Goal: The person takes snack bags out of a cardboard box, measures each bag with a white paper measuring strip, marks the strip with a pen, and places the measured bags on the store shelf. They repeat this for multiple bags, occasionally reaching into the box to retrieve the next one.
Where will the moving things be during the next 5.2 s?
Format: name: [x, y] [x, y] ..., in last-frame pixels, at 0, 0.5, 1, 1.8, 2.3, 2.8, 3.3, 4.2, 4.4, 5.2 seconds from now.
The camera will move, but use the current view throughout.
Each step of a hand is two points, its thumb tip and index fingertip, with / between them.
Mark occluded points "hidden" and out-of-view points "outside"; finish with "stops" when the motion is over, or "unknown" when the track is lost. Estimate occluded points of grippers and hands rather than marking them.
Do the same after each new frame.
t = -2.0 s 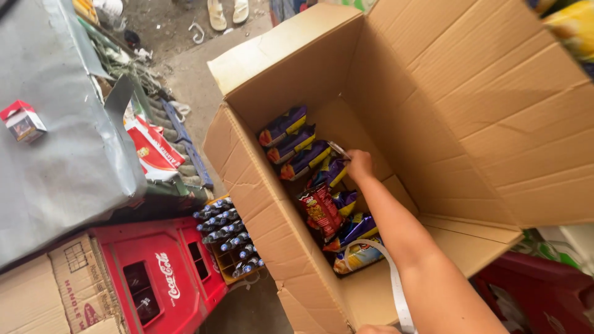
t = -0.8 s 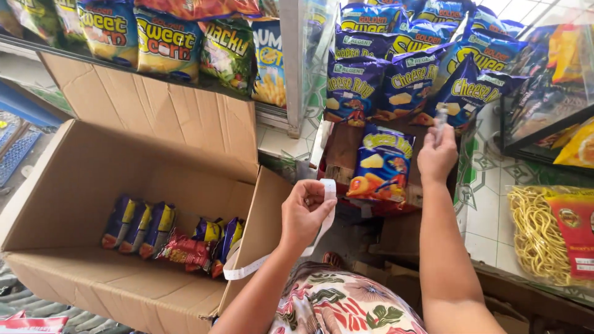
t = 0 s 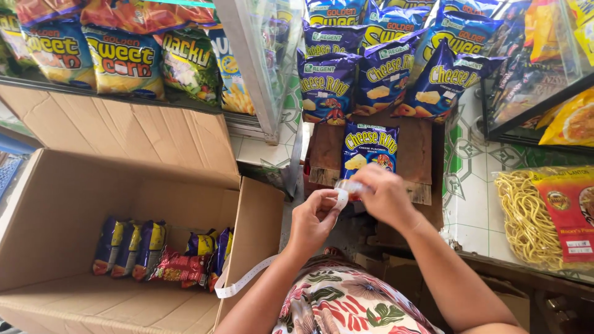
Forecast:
white paper strip: [341, 197] [358, 214] [343, 226] [354, 215] [303, 259] hidden hidden [322, 277] [330, 269] [329, 206]
clear ballpoint pen: [353, 186] [363, 172] [417, 123] [383, 138] [277, 191] [177, 200] [170, 204] [450, 162] [444, 129] [392, 189]
purple Cheese Ring snack bag: [369, 153] [369, 153] [370, 161] [398, 101] [415, 94] stops
purple Cheese Ring snack bag: [148, 250] [148, 250] [148, 250] [148, 250] [148, 250] [170, 236] [175, 223] [382, 204] [376, 179] [363, 154]
left hand: [337, 210]/[335, 193] [356, 220]/[360, 182] [351, 219]/[333, 185] [359, 211]/[346, 172] [307, 262]/[298, 252] unknown
right hand: [358, 186]/[353, 180] [385, 169]/[370, 154] [394, 135]/[397, 141] [381, 139]/[380, 130] [271, 184]/[267, 185] [185, 210]/[184, 205] [184, 200]/[181, 199] [421, 169]/[416, 167] [417, 143]/[413, 141] [367, 191]/[368, 187]

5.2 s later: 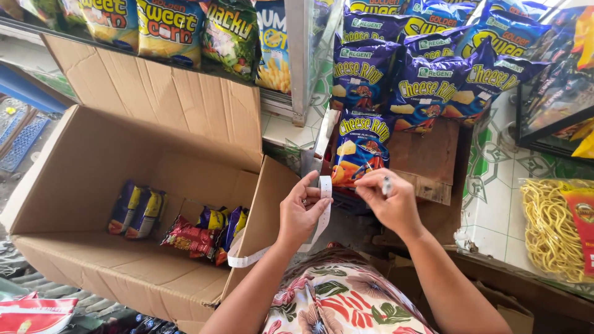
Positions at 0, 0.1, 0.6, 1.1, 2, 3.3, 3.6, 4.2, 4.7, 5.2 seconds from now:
white paper strip: [325, 197] [326, 197] [317, 188] [350, 204] [345, 224] [384, 172] [341, 229] [308, 243] [343, 244] [380, 210]
clear ballpoint pen: [385, 186] [372, 195] [348, 207] [348, 162] [415, 146] [460, 135] [386, 193] [341, 225] [409, 237] [451, 220]
purple Cheese Ring snack bag: [361, 150] [361, 150] [361, 150] [361, 150] [372, 162] [499, 119] stops
left hand: [328, 200]/[316, 174] [328, 201]/[314, 172] [331, 207]/[323, 176] [349, 211]/[349, 171] [347, 221]/[340, 185] [390, 163]/[391, 147] [340, 230]/[333, 226] [300, 245]/[294, 232] [296, 251]/[289, 240] [348, 270]/[342, 261]
right hand: [361, 186]/[362, 181] [349, 194]/[350, 188] [342, 202]/[336, 194] [367, 147]/[359, 140] [382, 167]/[388, 153] [451, 138]/[461, 125] [371, 200]/[374, 199] [329, 255]/[325, 249] [413, 269]/[413, 262] [456, 254]/[456, 244]

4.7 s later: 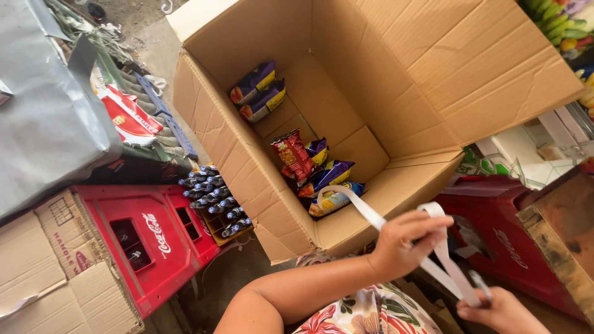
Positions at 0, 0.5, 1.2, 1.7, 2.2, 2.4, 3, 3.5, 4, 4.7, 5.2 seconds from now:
white paper strip: [440, 250] [484, 247] [540, 242] [532, 220] [540, 214] [539, 208] stops
clear ballpoint pen: [481, 286] [511, 297] outside [586, 259] [591, 237] [588, 224] [587, 226] [590, 226] [581, 224] [593, 225] [592, 226]
left hand: [442, 234]/[451, 222] [482, 292]/[496, 284] [526, 261]/[554, 241] [535, 219]/[568, 195] [538, 222]/[557, 184] [536, 221]/[555, 182] [532, 220]/[550, 183] [535, 221]/[554, 182] [533, 220]/[551, 181] [534, 219]/[552, 180] [536, 218]/[546, 187]
right hand: [462, 312]/[464, 306] [491, 325]/[493, 317] outside/[561, 288] [556, 229]/[557, 229] [553, 208]/[550, 205] [549, 202]/[543, 201] [548, 204]/[542, 201] [553, 201]/[547, 200] [549, 200]/[545, 200] [555, 199]/[550, 198] [548, 204]/[542, 204]

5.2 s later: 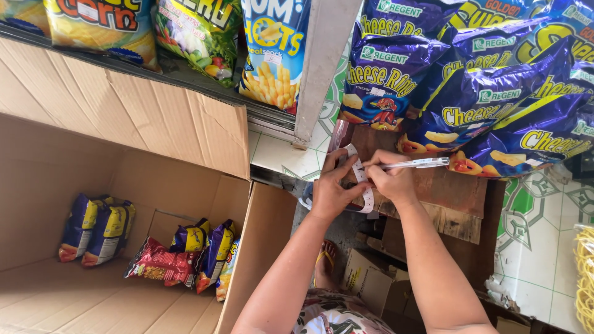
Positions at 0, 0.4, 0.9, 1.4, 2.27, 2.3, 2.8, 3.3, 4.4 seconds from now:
clear ballpoint pen: [407, 164] [403, 169] [405, 169] [410, 165] [415, 173] [411, 174] [414, 172] [417, 177] [413, 182]
right hand: [370, 167]/[367, 169] [368, 167]/[367, 167] [370, 166]/[370, 168] [375, 168]/[372, 170] [374, 172]/[373, 174] [374, 172]/[374, 174] [376, 172]/[375, 174] [379, 177]/[377, 180] [376, 178]/[378, 180]

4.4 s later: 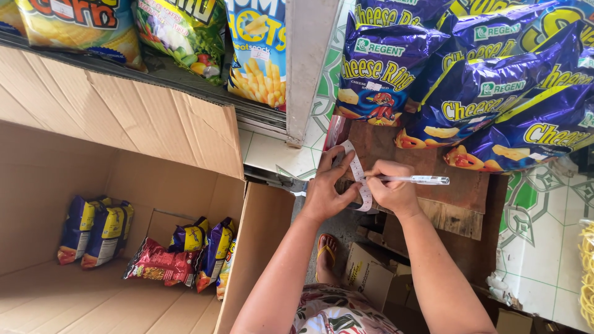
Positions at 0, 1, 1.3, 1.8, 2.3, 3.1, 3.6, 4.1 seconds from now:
white paper strip: [359, 176] [359, 176] [357, 176] [349, 183] [321, 178] [263, 288] [305, 293] hidden
clear ballpoint pen: [408, 179] [409, 184] [410, 183] [417, 180] [407, 192] [277, 282] [185, 228] [176, 216]
purple Cheese Ring snack bag: [189, 237] [189, 237] [189, 237] [189, 237] [189, 237] [189, 237] [194, 230] [171, 209]
left hand: [357, 187]/[352, 153] [358, 194]/[353, 154] [357, 194]/[350, 154] [351, 203]/[344, 162] [348, 196]/[342, 173] [276, 326]/[275, 304] outside unknown
right hand: [371, 175]/[373, 177] [374, 182]/[373, 183] [372, 180]/[373, 182] [377, 182]/[373, 184] [379, 178]/[373, 169] [245, 260]/[244, 259] [189, 222]/[183, 220] [175, 207]/[173, 208]

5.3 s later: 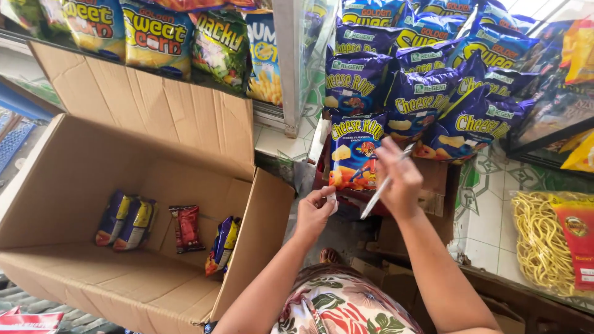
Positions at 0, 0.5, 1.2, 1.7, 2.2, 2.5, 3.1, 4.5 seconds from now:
white paper strip: [331, 201] [317, 200] [320, 196] [328, 207] [349, 212] [341, 214] [335, 202] [278, 294]
clear ballpoint pen: [386, 182] [364, 217] [347, 221] [358, 217] [365, 183] [371, 184] [387, 172] [253, 230]
purple Cheese Ring snack bag: [356, 152] [356, 152] [356, 152] [356, 152] [356, 152] [356, 152] [367, 134] hidden
left hand: [334, 203]/[334, 190] [319, 201]/[311, 187] [326, 212]/[314, 190] [334, 219]/[328, 192] [346, 225]/[344, 189] [344, 221]/[340, 183] [337, 211]/[317, 173] [282, 319]/[282, 307]
right hand: [386, 154]/[390, 144] [342, 197]/[344, 193] [329, 209]/[332, 205] [341, 205]/[341, 199] [361, 170]/[360, 169] [371, 170]/[371, 170] [371, 157]/[385, 145] [249, 218]/[246, 215]

